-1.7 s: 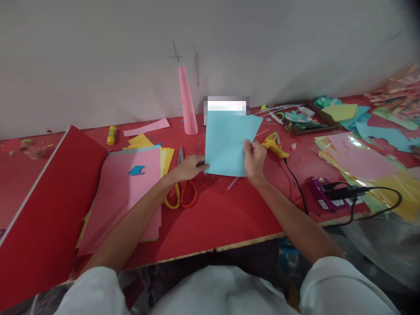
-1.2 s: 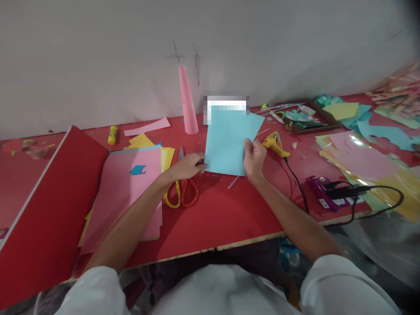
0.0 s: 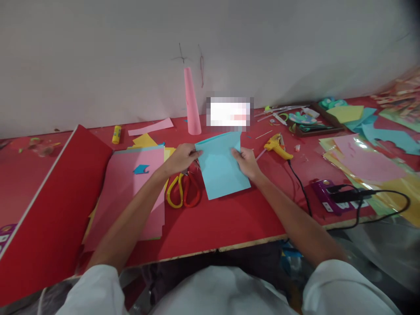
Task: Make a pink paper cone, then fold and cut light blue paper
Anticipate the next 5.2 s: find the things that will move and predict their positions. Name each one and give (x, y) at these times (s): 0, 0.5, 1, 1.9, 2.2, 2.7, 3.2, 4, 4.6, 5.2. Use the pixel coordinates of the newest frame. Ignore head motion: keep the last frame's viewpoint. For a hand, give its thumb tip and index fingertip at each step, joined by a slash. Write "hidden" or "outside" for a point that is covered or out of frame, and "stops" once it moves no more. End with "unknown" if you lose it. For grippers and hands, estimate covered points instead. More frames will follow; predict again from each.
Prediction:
light blue paper sheets: (221, 165) (221, 166) (222, 165) (221, 161) (212, 158) (212, 162) (206, 152) (218, 144) (205, 179) (219, 151)
left hand: (203, 153)/(195, 160) (196, 144)/(196, 151) unknown
right hand: (232, 149)/(237, 159) (230, 150)/(235, 160) (232, 149)/(238, 159) (234, 148)/(239, 158) (237, 151)/(252, 128) (228, 162)/(217, 161) (241, 153)/(230, 150) (242, 142)/(238, 144) (223, 160)/(220, 168) (235, 147)/(236, 152)

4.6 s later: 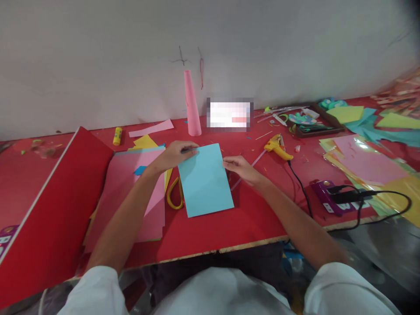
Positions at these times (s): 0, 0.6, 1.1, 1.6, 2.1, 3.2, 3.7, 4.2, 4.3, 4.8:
light blue paper sheets: (205, 180) (219, 152) (223, 155) (221, 148) (215, 155) (217, 159) stops
left hand: (198, 150)/(199, 151) (197, 160)/(210, 150) (209, 164)/(222, 161) (215, 156)/(213, 159) (203, 151)/(203, 153) (205, 149)/(205, 145) (203, 147)/(203, 147) (202, 147)/(203, 148) (200, 146)/(201, 148) (189, 140)/(191, 141)
right hand: (224, 161)/(220, 169) (235, 148)/(236, 153) (239, 145)/(237, 150) (233, 149)/(231, 152) (243, 145)/(228, 153) (234, 149)/(232, 145) stops

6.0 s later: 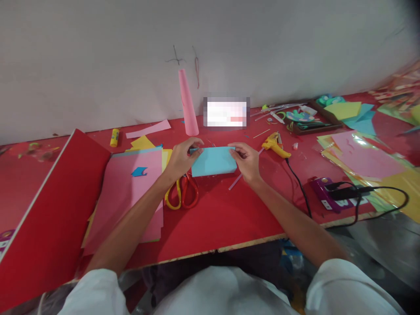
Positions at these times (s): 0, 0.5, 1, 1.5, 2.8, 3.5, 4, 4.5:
light blue paper sheets: (214, 162) (214, 161) (214, 161) (215, 161) (212, 165) (210, 162) (212, 165) (206, 161)
left hand: (201, 150)/(202, 146) (202, 149)/(204, 150) (199, 149)/(202, 150) (186, 139)/(183, 137) (193, 145)/(188, 143) (206, 153)/(206, 158) (210, 153)/(211, 158) (201, 145)/(200, 151)
right hand: (229, 149)/(229, 147) (230, 149)/(229, 147) (230, 148)/(230, 149) (230, 149)/(231, 149) (227, 151)/(227, 152) (219, 158)/(219, 157) (220, 161)/(221, 157) (220, 159)/(224, 162)

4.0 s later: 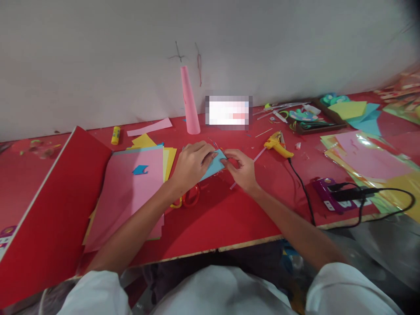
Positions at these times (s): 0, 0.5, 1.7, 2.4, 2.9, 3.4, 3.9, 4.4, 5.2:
light blue paper sheets: (213, 164) (207, 160) (209, 162) (209, 162) (210, 162) (207, 171) (204, 157) (192, 144) (196, 146)
left hand: (212, 152)/(212, 157) (203, 144)/(202, 150) (204, 145)/(202, 151) (204, 142)/(201, 150) (203, 142)/(200, 150) (209, 150)/(219, 147) (191, 136)/(194, 142) (170, 120)/(173, 129) (175, 122)/(175, 131)
right hand: (221, 160)/(223, 156) (222, 158)/(226, 161) (227, 152)/(227, 162) (231, 153)/(225, 163) (228, 152)/(238, 165) (216, 155)/(217, 164) (195, 142)/(203, 152) (220, 122)/(214, 124) (209, 139)/(219, 143)

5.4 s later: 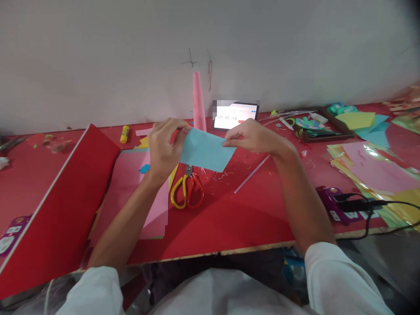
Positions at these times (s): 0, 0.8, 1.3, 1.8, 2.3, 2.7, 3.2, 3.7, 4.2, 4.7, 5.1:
light blue paper sheets: (207, 151) (204, 139) (211, 150) (212, 150) (208, 143) (206, 143) (209, 141) (213, 153) (222, 168) stops
left hand: (188, 126)/(189, 133) (175, 118)/(172, 108) (198, 134)/(197, 137) (198, 133)/(196, 138) (196, 127)/(191, 128) (195, 128)/(189, 138) (196, 128)/(189, 136) unknown
right hand: (220, 146)/(230, 150) (216, 143)/(229, 146) (214, 136)/(225, 138) (211, 131)/(232, 137) (216, 118)/(233, 130) (216, 117)/(227, 131) (216, 116)/(227, 131) (222, 128)/(229, 141) (234, 148)/(237, 159) (231, 151)/(230, 157) (232, 152)/(228, 157)

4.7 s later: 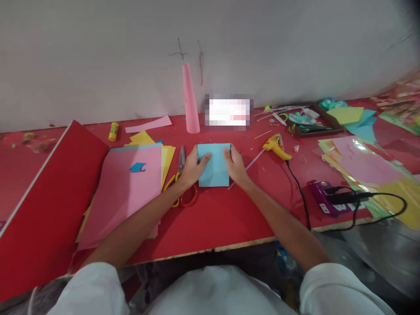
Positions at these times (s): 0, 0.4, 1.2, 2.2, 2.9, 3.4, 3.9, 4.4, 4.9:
light blue paper sheets: (214, 164) (214, 164) (216, 164) (221, 168) (223, 164) (217, 150) (212, 145) (205, 139) (215, 142)
left hand: (210, 153)/(207, 150) (210, 153)/(207, 150) (208, 150)/(198, 158) (206, 150)/(203, 158) (216, 156)/(202, 167) (212, 153)/(206, 164) (213, 153)/(205, 163) stops
right hand: (223, 147)/(223, 154) (224, 149)/(221, 154) (222, 149)/(227, 159) (224, 150)/(226, 158) (229, 146)/(231, 155) (222, 152)/(230, 159) (212, 158)/(212, 164) (210, 160)/(210, 168) (215, 159)/(220, 169)

